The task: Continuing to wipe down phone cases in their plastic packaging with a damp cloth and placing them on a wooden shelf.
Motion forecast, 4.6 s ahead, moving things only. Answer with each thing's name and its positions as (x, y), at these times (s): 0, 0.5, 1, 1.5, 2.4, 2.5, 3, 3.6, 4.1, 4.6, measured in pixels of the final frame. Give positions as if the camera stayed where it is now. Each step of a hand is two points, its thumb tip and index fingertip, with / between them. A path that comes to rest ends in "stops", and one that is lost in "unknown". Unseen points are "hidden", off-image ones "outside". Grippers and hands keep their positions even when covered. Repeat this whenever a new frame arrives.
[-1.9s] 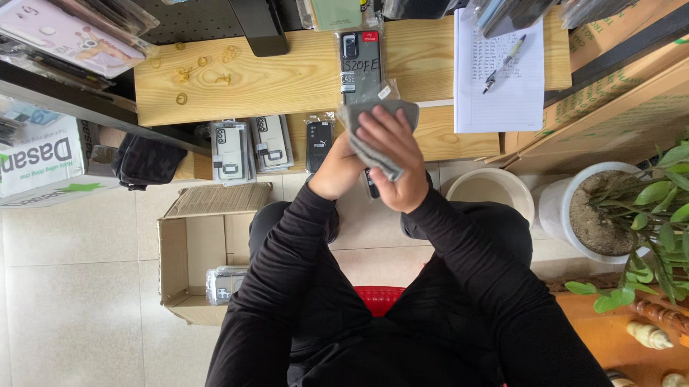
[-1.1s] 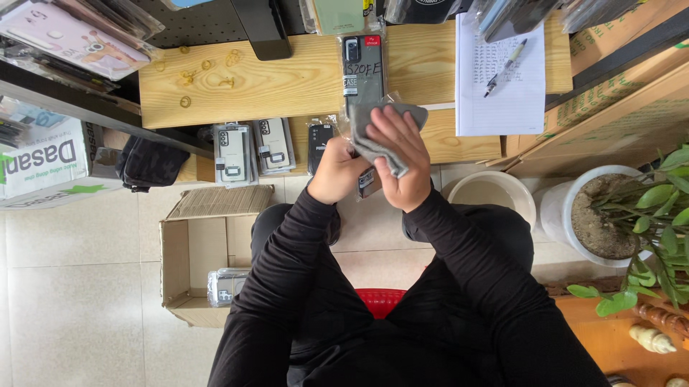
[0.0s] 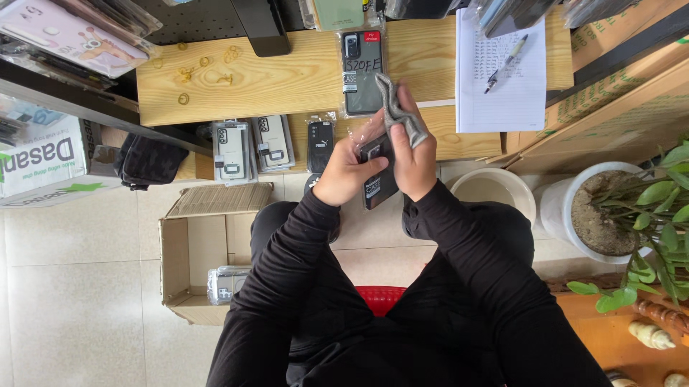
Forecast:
gray cloth: (398, 111) (409, 117) (382, 129) (395, 124) (384, 133) (382, 134) (400, 128) (405, 124) (406, 114) (393, 118)
left hand: (389, 165)/(388, 114) (377, 156)/(380, 107) (381, 164)/(385, 137) (364, 153)/(359, 103) (378, 165)/(384, 132) (381, 160)/(389, 127) (367, 154)/(365, 105) (366, 151)/(362, 95) (380, 174)/(389, 117) (378, 165)/(391, 136)
right hand: (399, 128)/(403, 95) (393, 156)/(383, 118) (366, 172)/(347, 145) (399, 142)/(379, 128) (391, 171)/(359, 142) (380, 182)/(352, 152) (408, 147)/(382, 126) (412, 165)/(389, 121) (409, 120)/(403, 93) (385, 168)/(369, 125)

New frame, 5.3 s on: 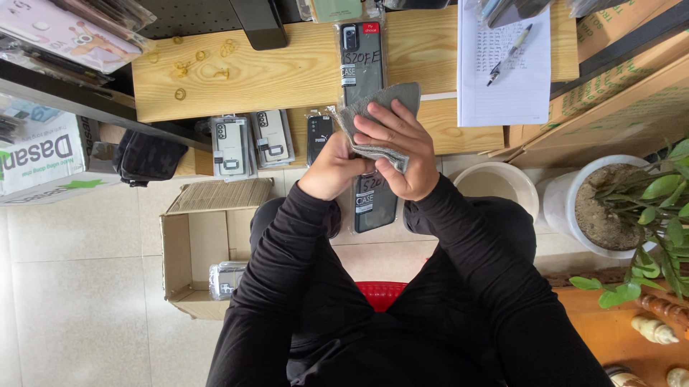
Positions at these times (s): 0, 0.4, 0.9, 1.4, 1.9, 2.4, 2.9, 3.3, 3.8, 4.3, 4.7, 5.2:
gray cloth: (379, 120) (393, 128) (411, 118) (381, 126) (407, 113) (377, 122) (372, 125) (390, 124) (406, 120) (374, 123) (400, 109) (401, 128)
S20FE phone case in clear plastic sleeve: (374, 184) (367, 179) (354, 163) (367, 177) (380, 176) (374, 175) (373, 182) (363, 177) (355, 162) (369, 173) (379, 175) (364, 164)
left hand: (375, 173)/(385, 146) (365, 167)/(371, 110) (351, 152)/(353, 91) (372, 159)/(386, 111) (380, 172)/(389, 108) (379, 158)/(388, 139) (373, 169)/(376, 135) (361, 164)/(361, 98) (348, 155)/(345, 85) (362, 155)/(368, 95) (375, 169)/(386, 111) (360, 138)/(352, 87)
right hand: (378, 167)/(354, 142) (404, 149)/(378, 132) (450, 104)/(436, 107) (382, 148)/(369, 112) (415, 116)/(397, 104) (378, 161)/(354, 134) (368, 168)/(347, 139) (400, 140)/(377, 121) (439, 115)/(424, 109) (373, 140)/(373, 106) (405, 113)/(391, 111) (414, 111)/(402, 113)

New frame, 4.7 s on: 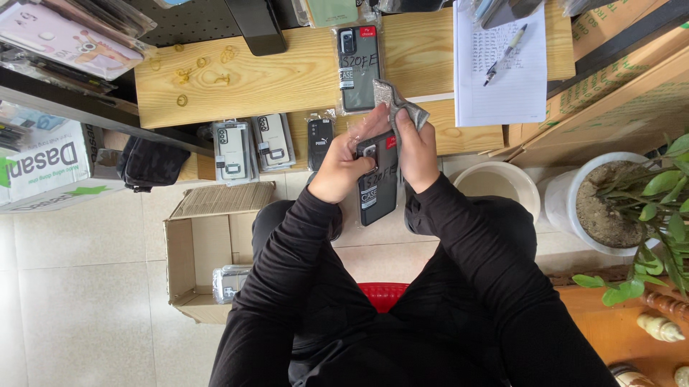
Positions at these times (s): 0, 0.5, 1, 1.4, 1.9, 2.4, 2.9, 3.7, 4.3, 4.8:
gray cloth: (396, 110) (399, 128) (398, 129) (379, 113) (360, 132) (347, 145) (371, 152) (418, 104) (373, 147) (432, 112)
S20FE phone case in clear plastic sleeve: (377, 175) (361, 164) (362, 146) (375, 161) (355, 129) (310, 111) (299, 103) (361, 105) (309, 89) (360, 101)
left hand: (373, 169)/(382, 111) (357, 139)/(348, 89) (363, 127)/(351, 90) (359, 118)/(378, 100) (307, 110)/(345, 84) (258, 93)/(278, 69) (235, 99)/(249, 71) (379, 137)/(380, 129) (336, 114)/(341, 120) (376, 128)/(370, 116)
right hand: (401, 114)/(387, 111) (411, 111)/(399, 114) (377, 126)/(377, 121) (364, 157)/(357, 106) (336, 180)/(328, 141) (332, 193)/(324, 177) (401, 126)/(393, 155) (441, 103)/(427, 81) (398, 139)/(382, 136) (412, 114)/(415, 121)

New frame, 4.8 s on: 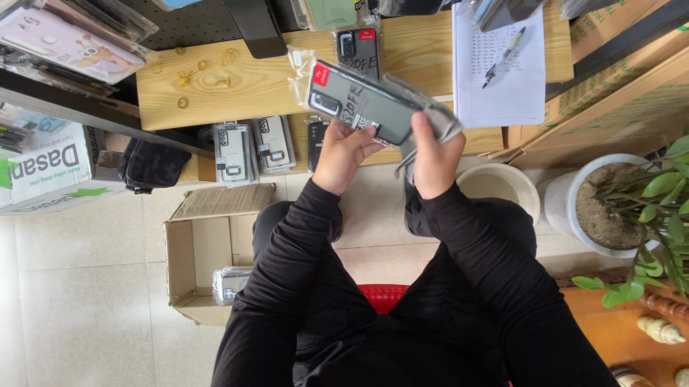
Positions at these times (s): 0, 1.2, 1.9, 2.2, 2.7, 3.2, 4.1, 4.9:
gray cloth: (433, 116) (429, 92) (377, 123) (409, 105) (351, 153) (376, 126) (396, 121) (406, 113)
S20FE phone case in clear plastic sleeve: (361, 104) (393, 155) (351, 119) (380, 135) (337, 107) (374, 129) (347, 114) (395, 158)
left hand: (377, 131)/(371, 119) (389, 159)/(403, 146) (335, 118)/(339, 90) (366, 135)/(368, 106) (312, 109)/(334, 95) (352, 126)/(380, 105) (340, 118)/(332, 85) (398, 153)/(402, 122)
right hand: (413, 117)/(415, 125) (447, 113)/(421, 78) (374, 152)/(375, 110) (408, 123)/(409, 83) (343, 203)/(322, 160) (364, 151)/(366, 108) (407, 147)/(388, 103) (402, 132)/(402, 91)

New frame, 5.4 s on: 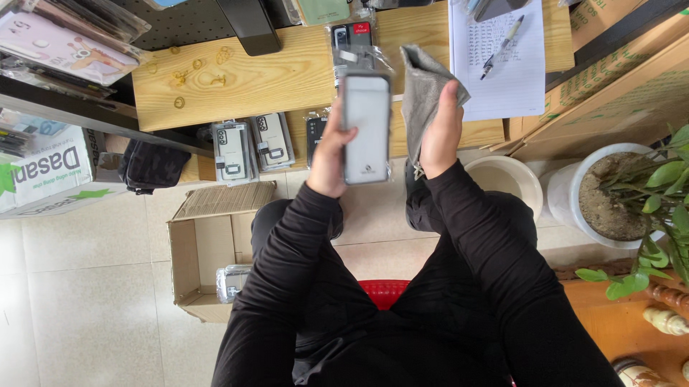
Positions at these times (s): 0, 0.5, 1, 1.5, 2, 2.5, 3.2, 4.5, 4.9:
gray cloth: (424, 97) (359, 133) (401, 103) (406, 101) (338, 152) (361, 135) (390, 117) (373, 129) (388, 115)
S20FE phone case in clear plastic sleeve: (366, 128) (325, 107) (370, 138) (362, 129) (314, 103) (356, 116) (393, 167) (364, 155) (367, 150)
left hand: (360, 136)/(350, 87) (317, 117)/(303, 84) (364, 143)/(363, 102) (341, 114)/(340, 89) (280, 97)/(305, 76) (340, 120)/(342, 94) (396, 157)/(393, 116) (371, 140)/(377, 117) (364, 151)/(369, 116)
right hand: (457, 86)/(432, 79) (360, 161)/(355, 120) (399, 119)/(404, 75) (417, 126)/(397, 82) (328, 199)/(313, 165) (352, 162)/(339, 130) (397, 131)/(379, 97) (358, 161)/(343, 134) (395, 123)/(380, 101)

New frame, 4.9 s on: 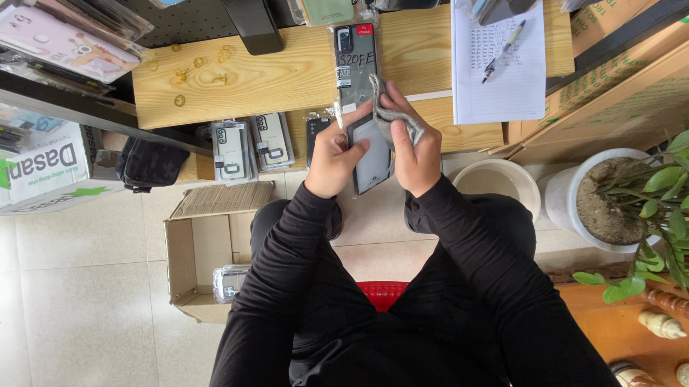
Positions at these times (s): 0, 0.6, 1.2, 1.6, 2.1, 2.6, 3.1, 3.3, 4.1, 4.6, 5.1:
gray cloth: (391, 116) (381, 121) (404, 113) (354, 146) (394, 112) (412, 101) (367, 110) (361, 121) (363, 126) (393, 104) (368, 121)
S20FE phone case in clear plastic sleeve: (368, 151) (361, 145) (331, 128) (320, 125) (359, 149) (336, 133) (367, 161) (364, 165) (368, 167) (375, 162) (361, 158)
left hand: (365, 151)/(370, 117) (358, 136)/(354, 93) (308, 103)/(305, 86) (300, 100)/(297, 81) (359, 128)/(357, 104) (328, 116)/(326, 89) (368, 149)/(375, 126) (370, 151)/(377, 130) (371, 155)/(385, 136) (370, 158)/(375, 104) (366, 147)/(378, 100)
right hand: (397, 124)/(383, 102) (383, 140)/(373, 111) (428, 99)/(413, 86) (350, 162)/(344, 129) (405, 112)/(390, 88) (428, 84)/(424, 81) (371, 142)/(356, 119) (356, 162)/(344, 139) (359, 166)/(344, 145) (397, 118)/(392, 97) (366, 150)/(361, 114)

